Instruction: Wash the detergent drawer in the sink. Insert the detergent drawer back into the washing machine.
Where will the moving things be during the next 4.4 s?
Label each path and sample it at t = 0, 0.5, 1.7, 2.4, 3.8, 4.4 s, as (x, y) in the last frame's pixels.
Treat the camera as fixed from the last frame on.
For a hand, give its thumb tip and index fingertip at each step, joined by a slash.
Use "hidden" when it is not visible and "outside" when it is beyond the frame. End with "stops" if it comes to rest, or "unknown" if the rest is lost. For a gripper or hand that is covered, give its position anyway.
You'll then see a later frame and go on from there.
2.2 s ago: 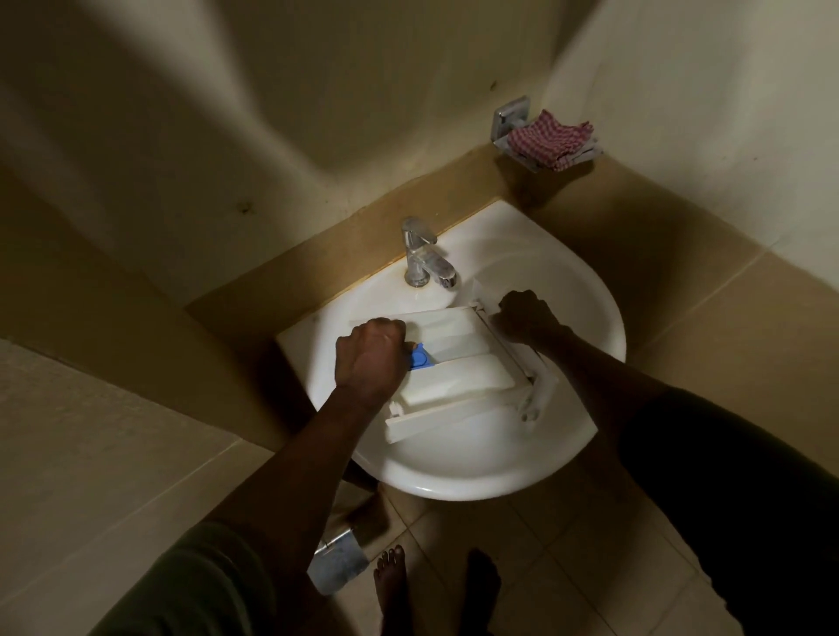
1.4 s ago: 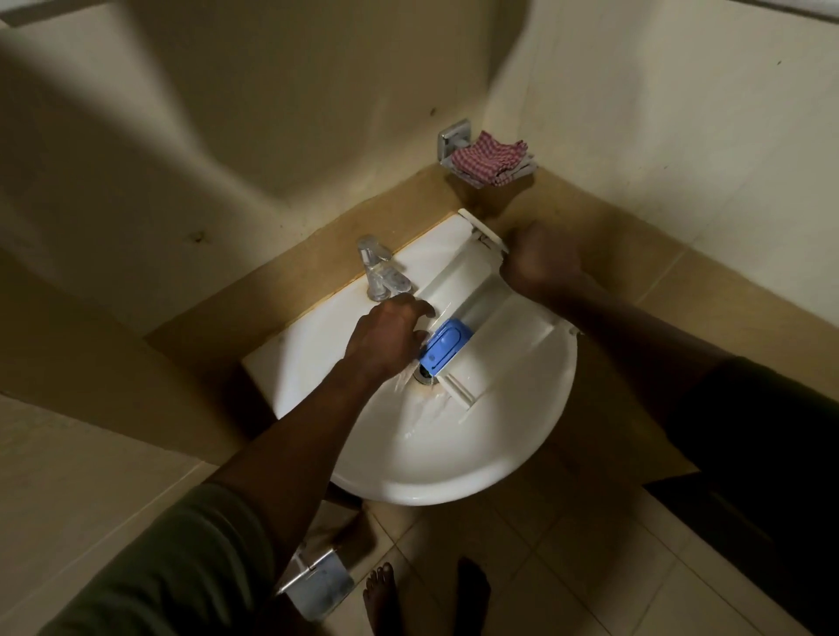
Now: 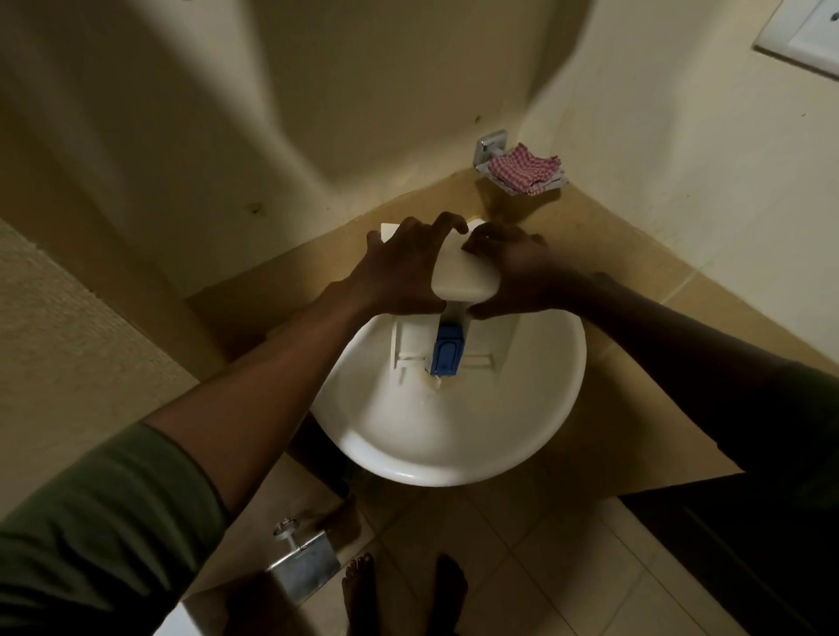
white detergent drawer with blue insert: (454, 299) (446, 291) (454, 306) (449, 319) outside hidden
left hand: (450, 301)/(459, 228) (435, 293)/(445, 230) (436, 306)/(441, 256) (448, 323)/(431, 236) outside unknown
right hand: (471, 310)/(468, 239) (452, 298)/(461, 237) (460, 315)/(474, 256) (491, 281)/(503, 298) outside unknown

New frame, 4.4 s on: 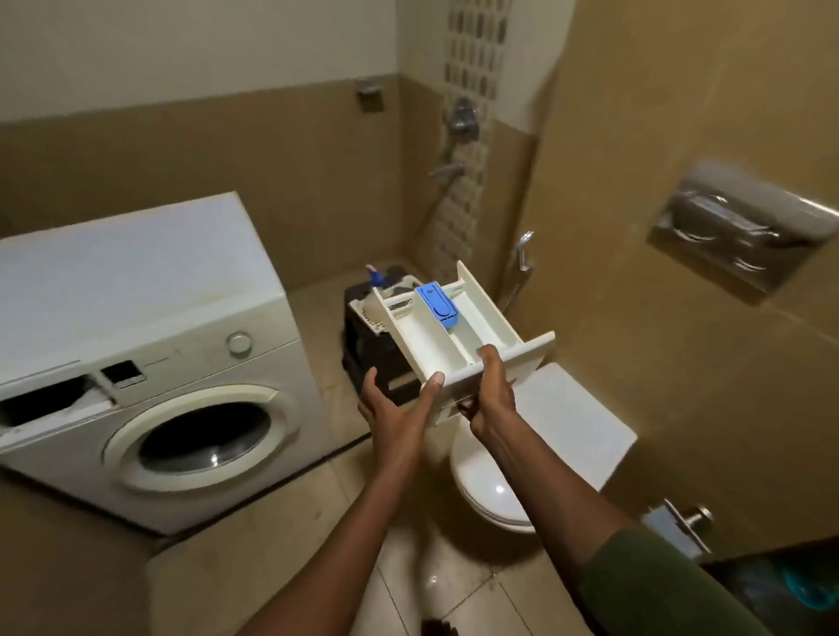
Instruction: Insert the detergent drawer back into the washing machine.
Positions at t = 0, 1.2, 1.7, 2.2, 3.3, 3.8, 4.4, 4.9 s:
white detergent drawer with blue insert: (452, 341) (87, 471) (33, 469) (18, 460) (18, 449) (32, 443) (9, 428) (10, 423)
left hand: (435, 375)/(370, 369) (13, 507)/(18, 548) outside outside outside outside outside outside/(5, 456)
right hand: (472, 345)/(472, 360) (174, 437)/(205, 440) (86, 463)/(110, 440) (61, 459)/(92, 433) (63, 443)/(78, 435) (88, 429)/(99, 423) (19, 405)/(68, 389) (35, 430)/(53, 347)

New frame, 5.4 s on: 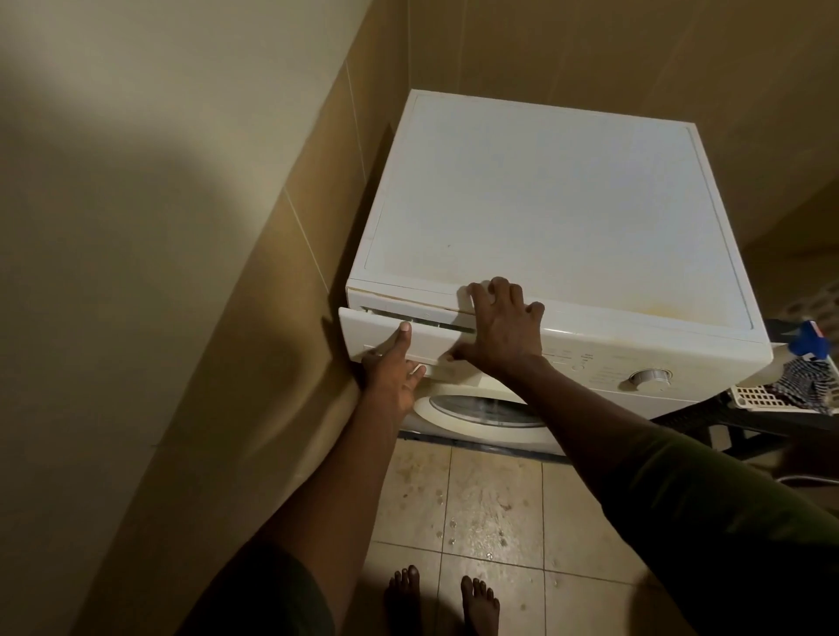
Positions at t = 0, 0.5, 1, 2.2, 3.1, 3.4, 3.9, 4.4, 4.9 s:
white detergent drawer with blue insert: (409, 338) (417, 326) (420, 329) (413, 379) (411, 380) (411, 373) (416, 343) (422, 329) (419, 331)
left hand: (414, 329)/(394, 341) (418, 309)/(394, 325) (428, 297)/(419, 317) (420, 403)/(405, 407) (411, 410)/(400, 408) (413, 388)/(403, 390) (425, 338)/(414, 348) (430, 312)/(423, 328) (428, 302)/(429, 336)
right hand: (449, 350)/(473, 288) (449, 333)/(474, 282) (502, 309)/(542, 270) (500, 333)/(500, 307) (453, 371)/(435, 341) (461, 316)/(461, 291) (535, 304)/(559, 283) (528, 308)/(555, 283) (538, 308)/(556, 284)

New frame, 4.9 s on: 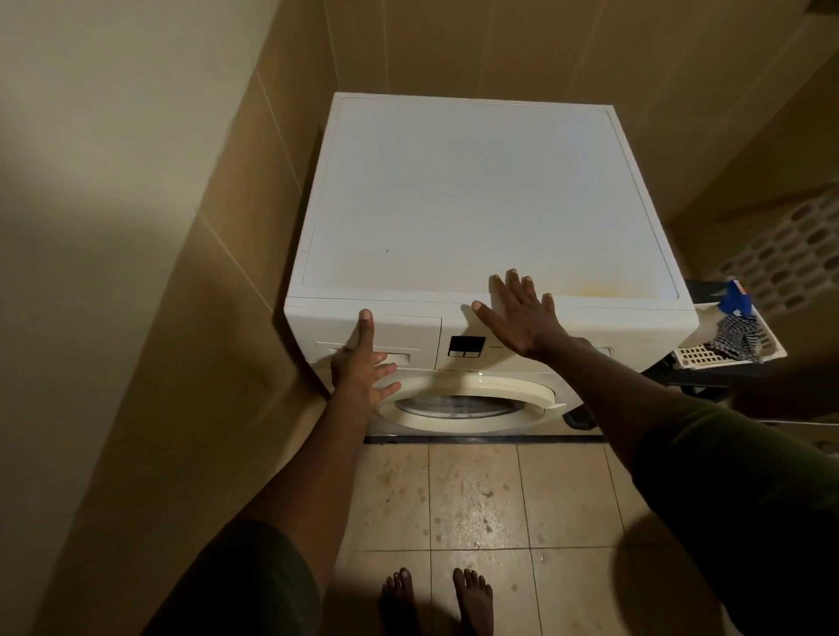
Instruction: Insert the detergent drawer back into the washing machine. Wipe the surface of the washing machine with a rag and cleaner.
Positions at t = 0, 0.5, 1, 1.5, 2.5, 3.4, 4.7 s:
spray bottle with blue nozzle: (712, 320) (712, 320) (712, 320) (712, 320) (712, 320) (710, 314) (769, 316)
black and white checkered rag: (739, 337) (739, 337) (739, 337) (739, 337) (739, 337) (735, 325) (824, 278)
left hand: (370, 311)/(379, 344) (430, 287)/(446, 313) (685, 275)/(666, 285) outside (813, 313)/(752, 280) (734, 326)/(709, 292) (787, 295)/(765, 273)
right hand: (479, 304)/(495, 277) (591, 355)/(602, 320) (824, 377)/(828, 351) outside outside (715, 343)/(732, 316) outside/(822, 267)

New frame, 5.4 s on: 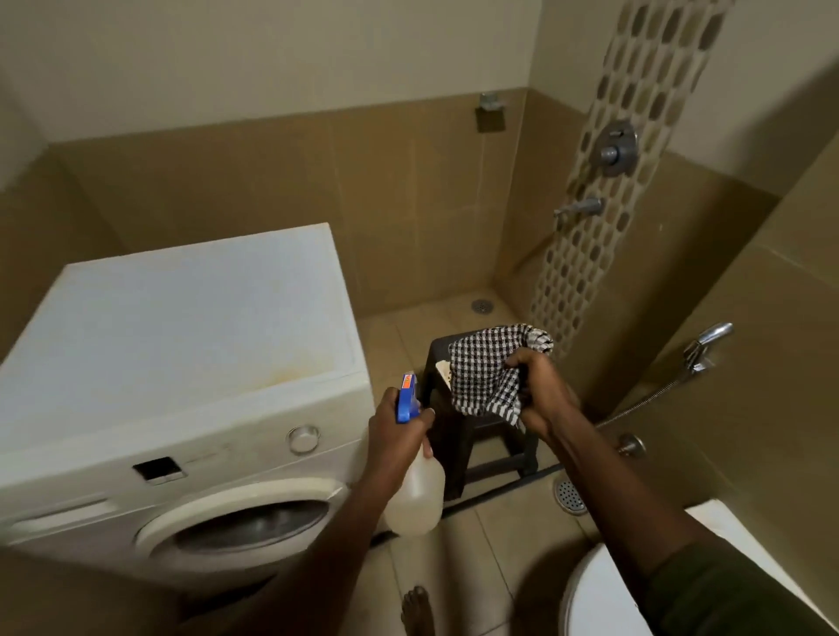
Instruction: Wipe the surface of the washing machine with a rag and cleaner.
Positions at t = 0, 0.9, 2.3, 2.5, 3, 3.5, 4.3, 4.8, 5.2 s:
spray bottle with blue nozzle: (413, 472) outside outside outside outside outside outside outside outside
black and white checkered rag: (493, 371) (87, 465) (18, 425) (56, 404) (84, 345) (101, 444) (20, 459) outside outside
left hand: (425, 418)/(415, 406) outside outside outside (39, 492)/(30, 502) outside outside outside outside
right hand: (502, 366)/(490, 360) (59, 460)/(76, 431) (18, 445)/(12, 411) (49, 417)/(51, 387) (81, 345)/(77, 328) (64, 485)/(73, 440) outside outside outside

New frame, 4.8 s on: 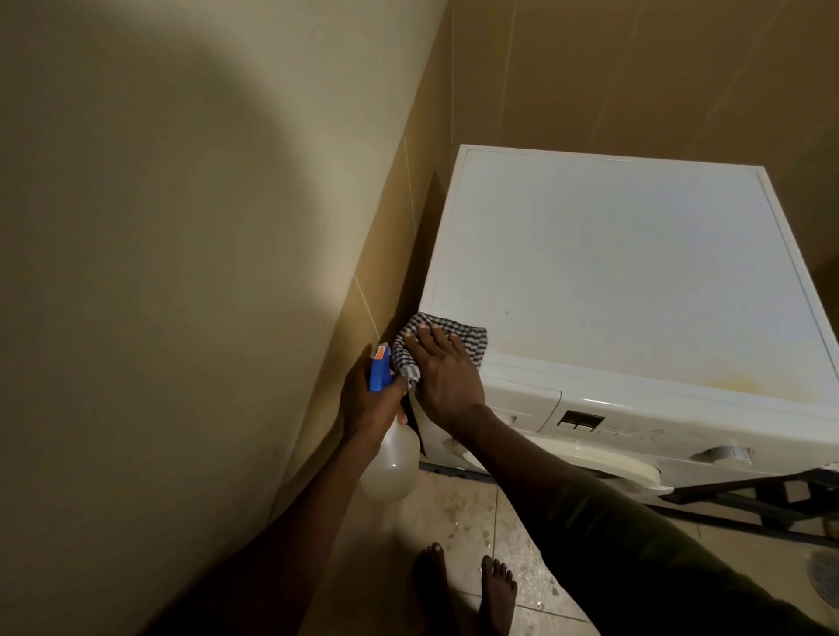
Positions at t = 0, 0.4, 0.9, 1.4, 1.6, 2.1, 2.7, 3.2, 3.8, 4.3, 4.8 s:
spray bottle with blue nozzle: (388, 439) (393, 449) (426, 463) (522, 489) (560, 495) (603, 501) (643, 501) (564, 485) (501, 477) (493, 468) (493, 469)
black and white checkered rag: (438, 345) (443, 352) (526, 408) (696, 474) (772, 467) (835, 463) outside (716, 401) (650, 384) (623, 375) (581, 379)
left hand: (409, 373)/(391, 357) (414, 386)/(393, 366) (449, 411)/(443, 399) (568, 433)/(562, 413) (604, 434)/(603, 416) (659, 444)/(651, 420) (693, 431)/(684, 415) (616, 421)/(598, 403) (545, 413)/(527, 411) (535, 406)/(519, 392) (532, 405)/(517, 389)
right hand: (412, 366)/(411, 333) (422, 373)/(418, 340) (527, 451)/(502, 403) (729, 461)/(710, 445) (816, 457)/(801, 437) outside outside (698, 430)/(705, 389) (611, 417)/(631, 370) (582, 414)/(603, 366) (556, 417)/(558, 372)

